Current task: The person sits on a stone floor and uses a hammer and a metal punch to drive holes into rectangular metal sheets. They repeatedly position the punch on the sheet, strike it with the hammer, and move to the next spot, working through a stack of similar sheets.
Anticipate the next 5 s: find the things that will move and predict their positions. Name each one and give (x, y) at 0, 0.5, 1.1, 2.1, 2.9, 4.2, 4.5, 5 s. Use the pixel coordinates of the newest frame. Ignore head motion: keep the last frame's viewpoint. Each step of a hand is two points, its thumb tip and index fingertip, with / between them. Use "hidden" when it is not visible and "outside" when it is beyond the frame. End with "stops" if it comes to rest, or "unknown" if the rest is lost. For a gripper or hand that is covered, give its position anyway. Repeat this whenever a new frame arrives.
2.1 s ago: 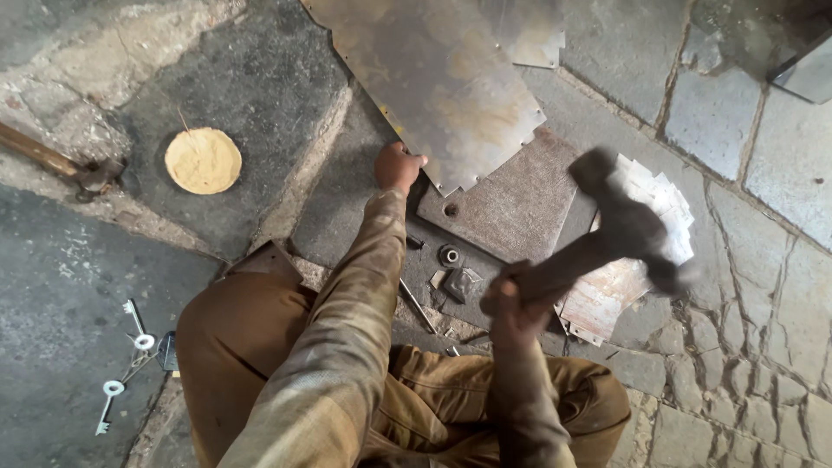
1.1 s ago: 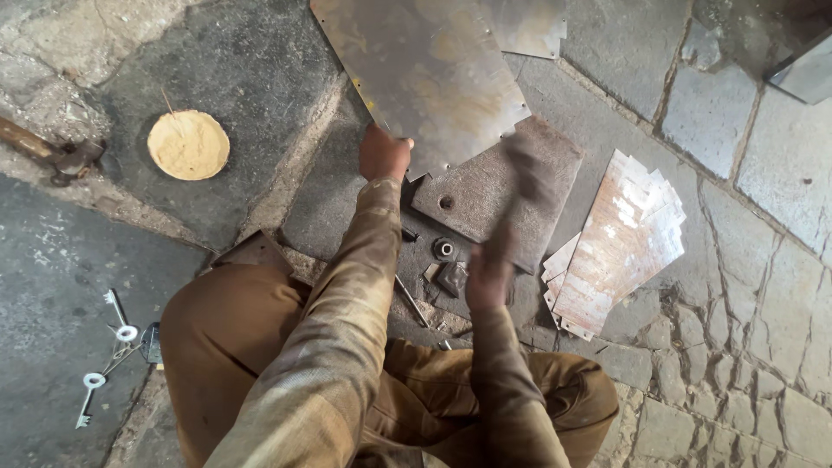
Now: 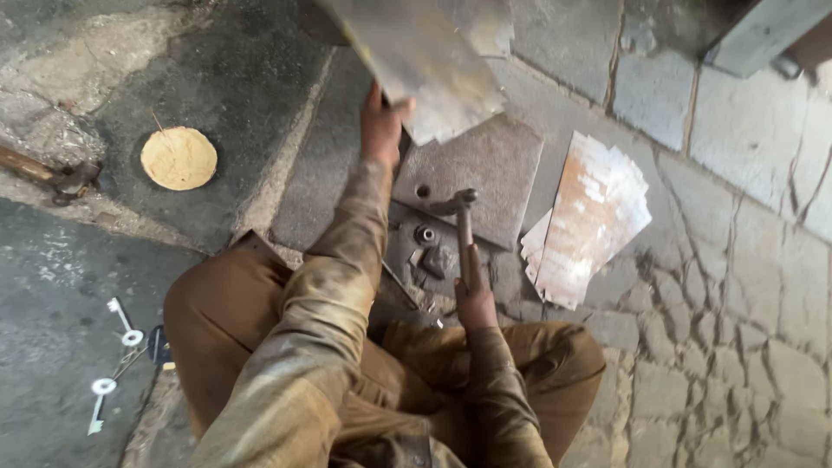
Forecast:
ball-peen hammer: (465, 237) (466, 229) (490, 202) (453, 194) (431, 205) (500, 205) (425, 187) (431, 195)
large notched grey metal sheet: (416, 62) (391, 61) (405, 91) (382, 94) (397, 91) (427, 112) (430, 110) (418, 108)
left hand: (414, 104)/(384, 74) (319, 136)/(310, 151) (388, 157)/(381, 153) (369, 147)/(357, 152) (387, 157)/(372, 165) (378, 157)/(375, 159) (382, 154)/(379, 154) (361, 132)/(361, 140)
right hand: (460, 275)/(477, 239) (452, 275)/(476, 241) (455, 241)/(483, 221) (448, 228)/(453, 203) (426, 248)/(440, 212) (473, 278)/(522, 234) (431, 224)/(450, 183) (428, 251)/(447, 214)

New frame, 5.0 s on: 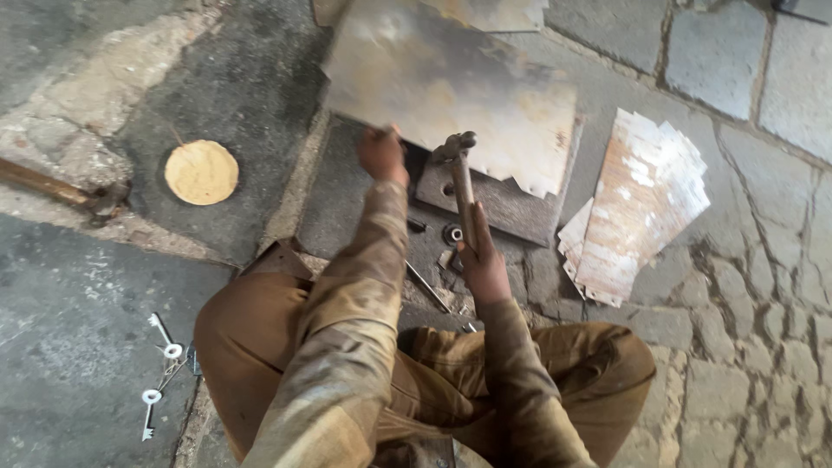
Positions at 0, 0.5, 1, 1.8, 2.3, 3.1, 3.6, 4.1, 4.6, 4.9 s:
ball-peen hammer: (464, 189) (609, 183) (480, 183) (465, 196) (472, 193) (534, 259) (549, 255) (526, 253) (537, 255) (536, 223)
large notched grey metal sheet: (450, 94) (416, 97) (419, 95) (410, 78) (416, 77) (412, 73) (423, 96) stops
short metal punch: (416, 225) (416, 225) (416, 225) (416, 225) (416, 225) (416, 225) (416, 225) (448, 195) (426, 140) (431, 149)
left hand: (389, 120)/(389, 130) (412, 146)/(408, 147) (415, 147)/(410, 151) (399, 125)/(390, 132) (395, 120)/(385, 127) (425, 154)/(424, 146) (381, 274)/(380, 275) (433, 201)/(430, 187) (431, 140)/(432, 134) (437, 149)/(436, 142)
right hand: (461, 247)/(482, 208) (522, 253)/(579, 221) (477, 239)/(488, 198) (466, 245)/(482, 202) (470, 248)/(486, 210) (495, 256)/(500, 255) (499, 254)/(507, 249) (485, 254)/(490, 250) (484, 260)/(489, 259) (492, 263)/(500, 254)

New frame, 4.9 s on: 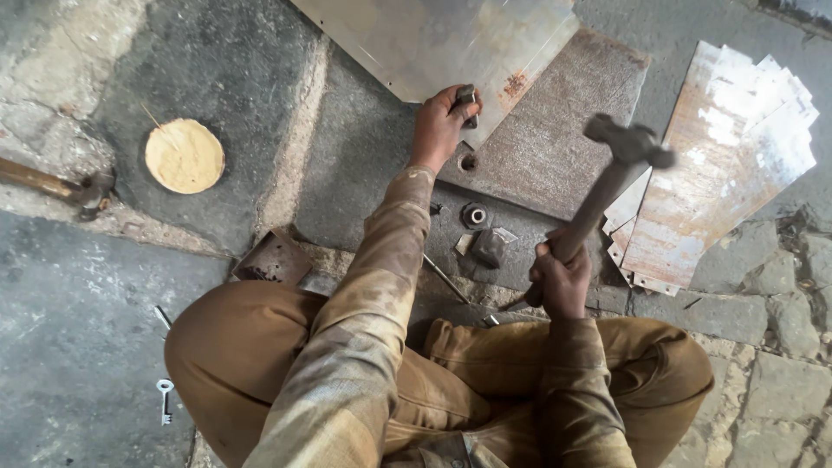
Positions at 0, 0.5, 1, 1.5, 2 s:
ball-peen hammer: (598, 199) (565, 201) (514, 157) (544, 173) (563, 166)
short metal punch: (468, 107) (464, 111) (474, 121) (464, 121) (468, 131)
left hand: (476, 105)/(476, 95) (475, 111)/(477, 101) (478, 124)/(480, 113) (473, 122)/(472, 120) (475, 136)/(471, 126)
right hand: (537, 246)/(548, 235) (528, 252)/(541, 231) (511, 226)/(535, 174) (528, 232)/(557, 190) (538, 237)/(580, 192)

